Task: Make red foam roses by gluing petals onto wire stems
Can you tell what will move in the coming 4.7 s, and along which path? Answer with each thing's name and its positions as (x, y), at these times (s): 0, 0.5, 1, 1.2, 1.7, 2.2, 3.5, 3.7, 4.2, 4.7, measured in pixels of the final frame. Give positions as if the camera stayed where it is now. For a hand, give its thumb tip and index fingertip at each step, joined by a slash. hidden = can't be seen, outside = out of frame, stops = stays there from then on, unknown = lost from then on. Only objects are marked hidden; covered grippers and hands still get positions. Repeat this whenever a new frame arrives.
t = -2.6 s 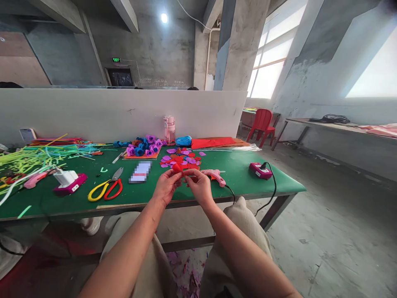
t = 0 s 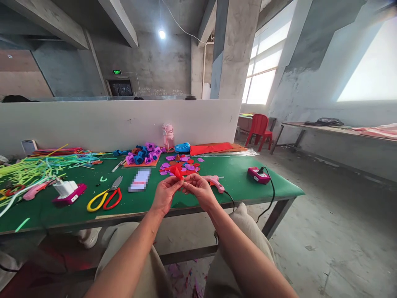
pink hot glue gun: (215, 181) (215, 181) (215, 181) (215, 181) (213, 180) (214, 178) (194, 172) stops
right hand: (185, 183)/(186, 181) (184, 182)/(184, 181) (186, 180)/(187, 182) (194, 175)/(194, 176) (218, 184)/(223, 192) (218, 184)/(219, 180) (195, 179)/(195, 168) stops

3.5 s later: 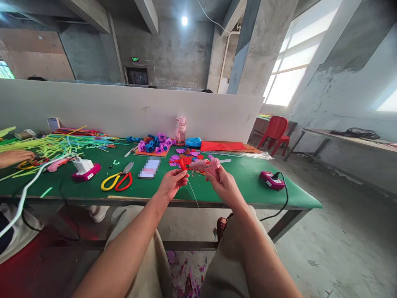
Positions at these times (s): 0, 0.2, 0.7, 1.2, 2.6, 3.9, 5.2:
right hand: (207, 174)/(207, 162) (207, 174)/(208, 161) (208, 174)/(209, 161) (208, 174)/(209, 161) (209, 173)/(208, 168) (208, 174)/(207, 168) (209, 172)/(210, 172)

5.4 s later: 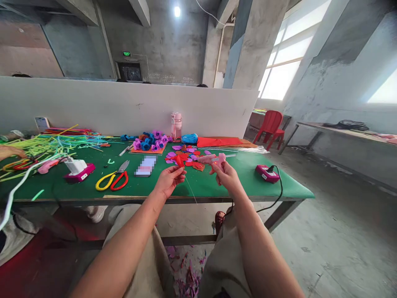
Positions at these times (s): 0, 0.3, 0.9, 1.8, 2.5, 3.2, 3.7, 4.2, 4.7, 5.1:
red foam rose on wire stem: (180, 161) (178, 162) (180, 162) (186, 162) (186, 162) (181, 164) (183, 161) (189, 164) stops
pink hot glue gun: (213, 160) (216, 170) (213, 171) (225, 174) stops
left hand: (185, 168)/(183, 168) (182, 168)/(182, 168) (185, 169)/(184, 169) (191, 172)/(189, 170) (193, 173)/(190, 171) (187, 170)/(183, 170) (189, 172)/(190, 170) (193, 175)/(194, 173) stops
right hand: (213, 164)/(213, 166) (214, 170)/(214, 174) (213, 169)/(212, 172) (189, 169)/(190, 169) (190, 169)/(192, 170) (179, 178)/(179, 166) (204, 164)/(203, 167) (196, 169)/(192, 168) (192, 172)/(189, 171) (199, 167)/(196, 170)

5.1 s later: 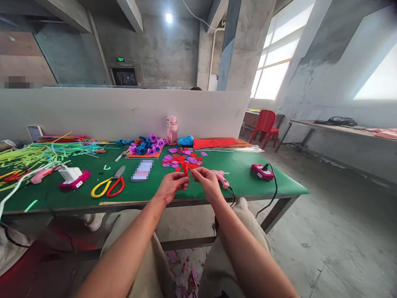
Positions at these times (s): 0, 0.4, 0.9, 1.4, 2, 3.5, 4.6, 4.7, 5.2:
right hand: (194, 169)/(191, 172) (187, 175)/(186, 176) (197, 167)/(188, 171) (195, 167)/(187, 176) (187, 173)/(185, 178) (193, 173)/(189, 175) (193, 171)/(188, 177) (191, 173)/(186, 176) (189, 174)/(186, 176)

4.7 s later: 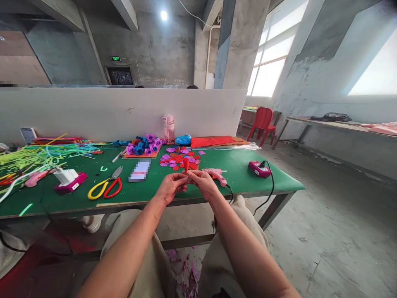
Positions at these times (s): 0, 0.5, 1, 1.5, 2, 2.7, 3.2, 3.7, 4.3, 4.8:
left hand: (189, 179)/(188, 179) (191, 180)/(189, 179) (189, 177)/(187, 178) (190, 179)/(187, 179) (189, 175)/(185, 176) (177, 170)/(176, 170) (184, 173)/(184, 174) (184, 175)/(183, 176) (186, 176)/(186, 178) (186, 177)/(186, 178)
right hand: (188, 172)/(183, 175) (186, 173)/(183, 175) (191, 167)/(187, 173) (185, 172)/(182, 175) (184, 174)/(182, 173) (194, 166)/(197, 173) (197, 164)/(194, 175) (196, 166)/(196, 167) (194, 171)/(194, 170) (200, 163)/(199, 171)

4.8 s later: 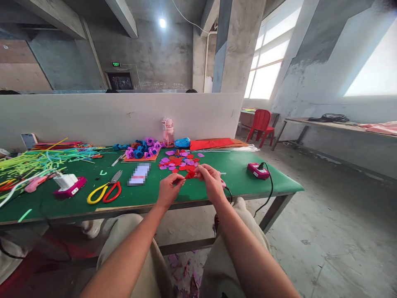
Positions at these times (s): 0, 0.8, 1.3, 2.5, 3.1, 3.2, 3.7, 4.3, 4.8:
red foam rose on wire stem: (190, 174) (183, 168) stops
right hand: (198, 166)/(197, 174) (197, 168)/(195, 174) (193, 173)/(190, 173) (190, 175)/(192, 177) (190, 176)/(188, 175) (189, 175)/(187, 176) (192, 173)/(194, 177) (192, 173)/(191, 178) (190, 179)/(186, 178)

